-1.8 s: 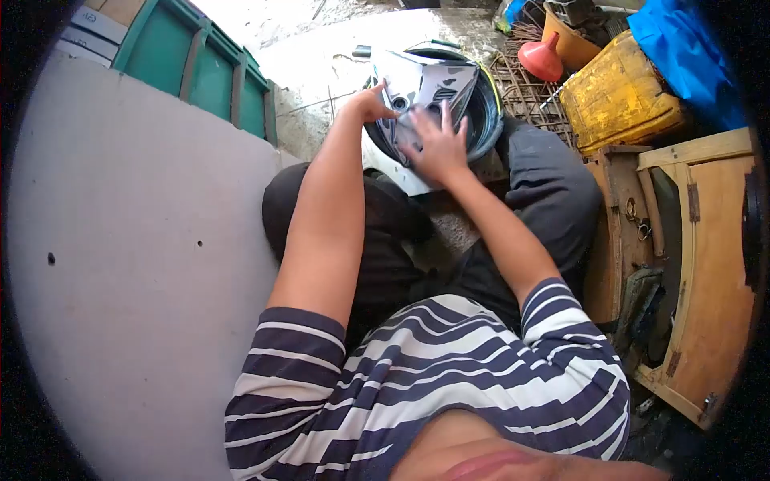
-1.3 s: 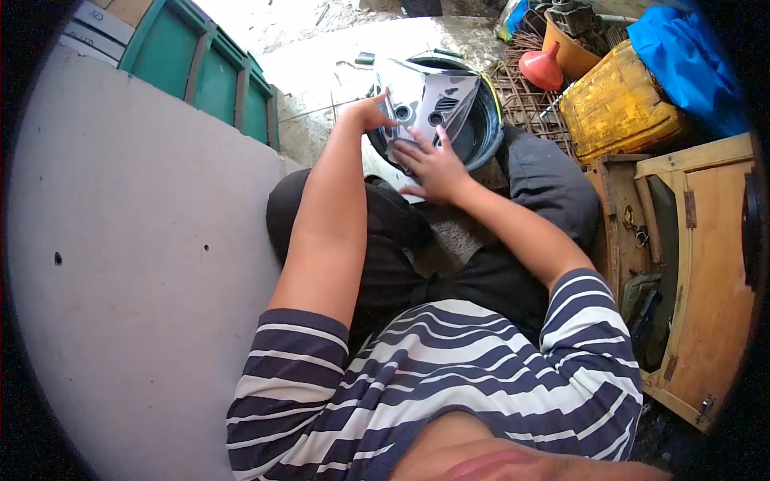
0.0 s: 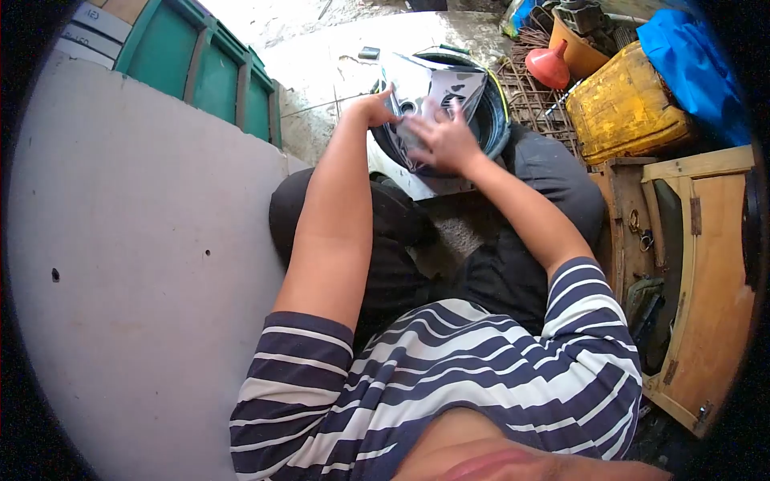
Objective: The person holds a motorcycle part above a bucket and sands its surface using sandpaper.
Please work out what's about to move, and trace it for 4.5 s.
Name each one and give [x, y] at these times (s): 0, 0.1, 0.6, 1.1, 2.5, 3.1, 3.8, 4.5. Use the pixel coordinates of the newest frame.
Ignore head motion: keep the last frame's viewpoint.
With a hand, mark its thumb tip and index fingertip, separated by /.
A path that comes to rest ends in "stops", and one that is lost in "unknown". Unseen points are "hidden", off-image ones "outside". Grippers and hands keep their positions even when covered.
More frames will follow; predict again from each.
small gray sandpaper piece: [411, 130] [412, 123] [410, 134] [414, 132] [429, 108] [435, 101] [439, 100] hidden
right hand: [410, 155]/[407, 120] [411, 147]/[414, 111] [408, 162]/[405, 128] [416, 163]/[410, 127] [420, 145]/[421, 109] [423, 131]/[427, 97] [423, 137]/[429, 101] [424, 138]/[426, 102]

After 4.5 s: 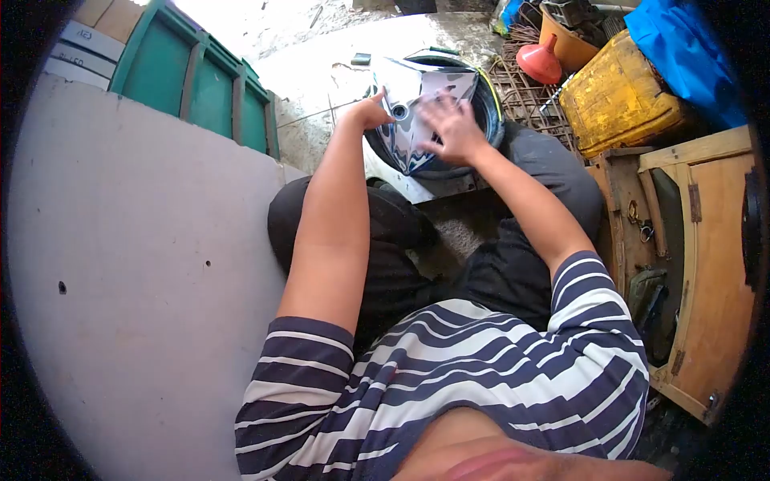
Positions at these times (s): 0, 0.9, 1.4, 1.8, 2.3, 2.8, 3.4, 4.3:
small gray sandpaper piece: hidden [453, 89] [433, 99] [442, 93] [453, 86] hidden hidden [398, 103]
left hand: [395, 121]/[381, 86] [394, 122]/[382, 85] [392, 123]/[382, 85] [392, 123]/[381, 85] [394, 122]/[381, 85] [374, 110]/[375, 74] [375, 117]/[374, 65] [369, 112]/[374, 71]
right hand: [417, 141]/[418, 105] [434, 117]/[450, 84] [428, 125]/[434, 91] [428, 119]/[433, 89] [436, 111]/[448, 83] [421, 132]/[420, 100] [402, 135]/[398, 104] [394, 137]/[391, 108]

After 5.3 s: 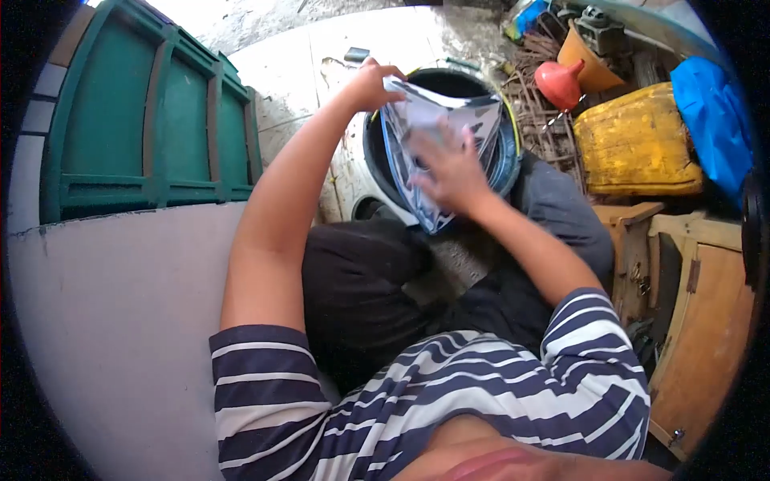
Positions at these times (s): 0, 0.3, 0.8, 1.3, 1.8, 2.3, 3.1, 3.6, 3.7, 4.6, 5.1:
small gray sandpaper piece: [423, 137] [424, 137] [420, 134] [431, 111] [424, 121] [412, 149] [440, 108] [432, 123] [428, 131] [441, 130] [453, 137]
left hand: [399, 101]/[401, 80] [397, 107]/[405, 83] [395, 104]/[390, 71] [397, 104]/[383, 77] [394, 102]/[383, 74] [393, 102]/[382, 74] [393, 104]/[382, 73] [396, 104]/[383, 74] [394, 105]/[381, 74] [385, 116]/[392, 82] [399, 142]/[394, 94]
right hand: [414, 179]/[414, 141] [414, 170]/[415, 135] [409, 178]/[408, 140] [416, 151]/[421, 111] [414, 156]/[420, 116] [406, 191]/[402, 154] [421, 149]/[424, 115] [418, 163]/[419, 129] [417, 171]/[419, 137] [426, 165]/[429, 130] [439, 171]/[452, 129]

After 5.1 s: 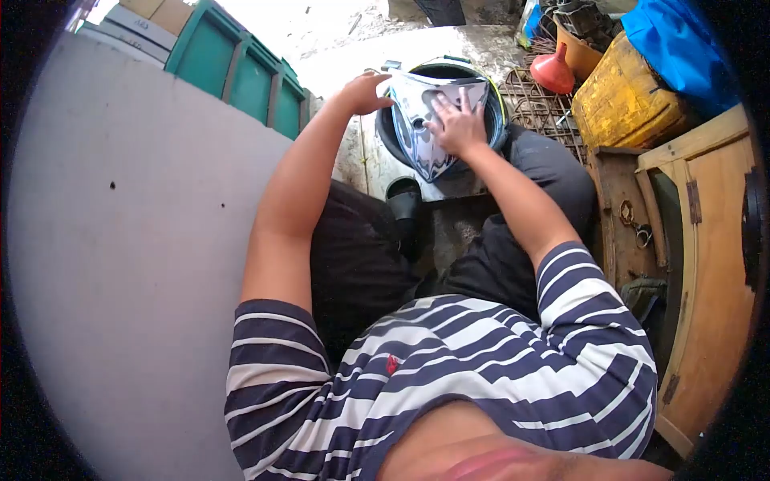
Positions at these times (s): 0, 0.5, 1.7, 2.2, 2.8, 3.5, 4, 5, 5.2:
small gray sandpaper piece: [434, 101] [420, 119] [442, 93] [461, 92] [451, 92] [466, 85] [462, 98] [465, 96] [470, 93]
left hand: [392, 104]/[391, 75] [395, 89]/[391, 61] [395, 95]/[398, 75] [419, 107]/[410, 88] [428, 115]/[411, 91] [421, 123]/[411, 92] stops
right hand: [423, 125]/[436, 97] [408, 153]/[420, 119] [429, 120]/[437, 95] [447, 106]/[459, 88] [435, 119]/[448, 92] [455, 103]/[462, 82] [449, 117]/[458, 95] [451, 105]/[463, 90] [458, 101]/[469, 90]

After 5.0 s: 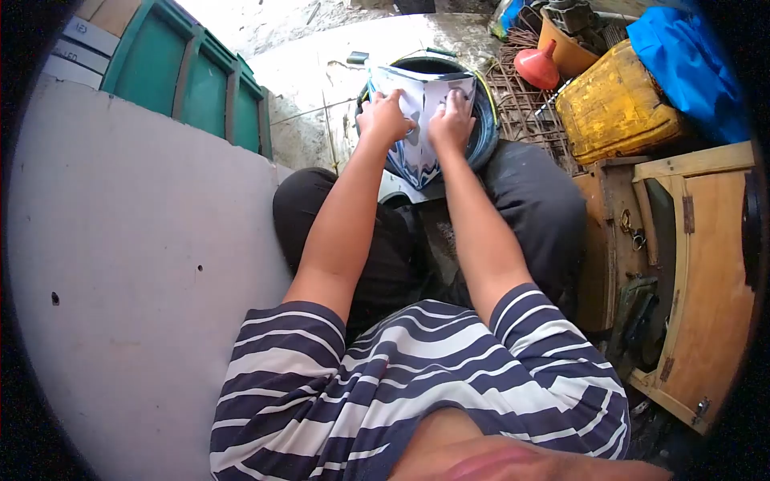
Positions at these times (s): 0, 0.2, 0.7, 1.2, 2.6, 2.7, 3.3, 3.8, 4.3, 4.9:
small gray sandpaper piece: [456, 95] [460, 92] [456, 95] [465, 91] [442, 87] [444, 86] [429, 92] [435, 92] [443, 89] [442, 83]
right hand: [441, 106]/[453, 89] [448, 100]/[459, 88] [448, 111]/[453, 93] [453, 104]/[461, 89] [434, 108]/[437, 85] [432, 105]/[438, 84] [422, 103]/[422, 89] [433, 117]/[433, 96] [433, 105]/[438, 89] [432, 105]/[441, 85]

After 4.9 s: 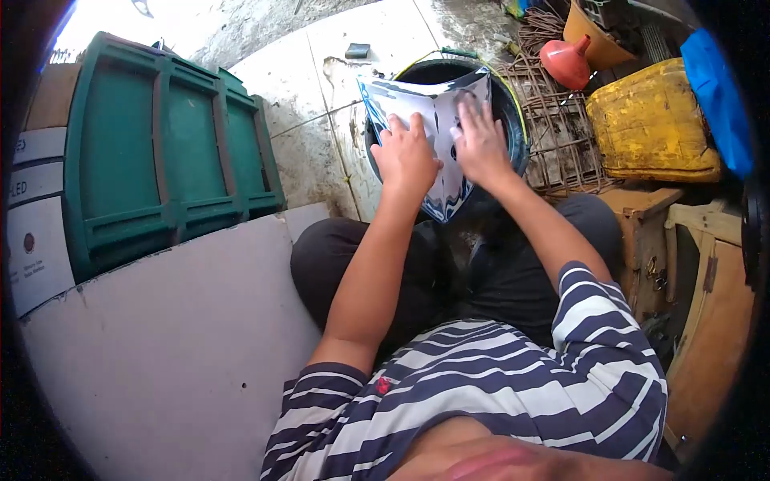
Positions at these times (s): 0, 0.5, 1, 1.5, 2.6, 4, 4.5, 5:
small gray sandpaper piece: [466, 100] [482, 88] [464, 100] [473, 98] [491, 95] hidden [499, 97] [495, 98]
right hand: [455, 129]/[463, 100] [471, 115]/[480, 89] [452, 129]/[461, 99] [462, 128]/[470, 98] [468, 105]/[488, 87] [464, 114]/[497, 82] [495, 107]/[502, 84] [487, 100]/[497, 89]

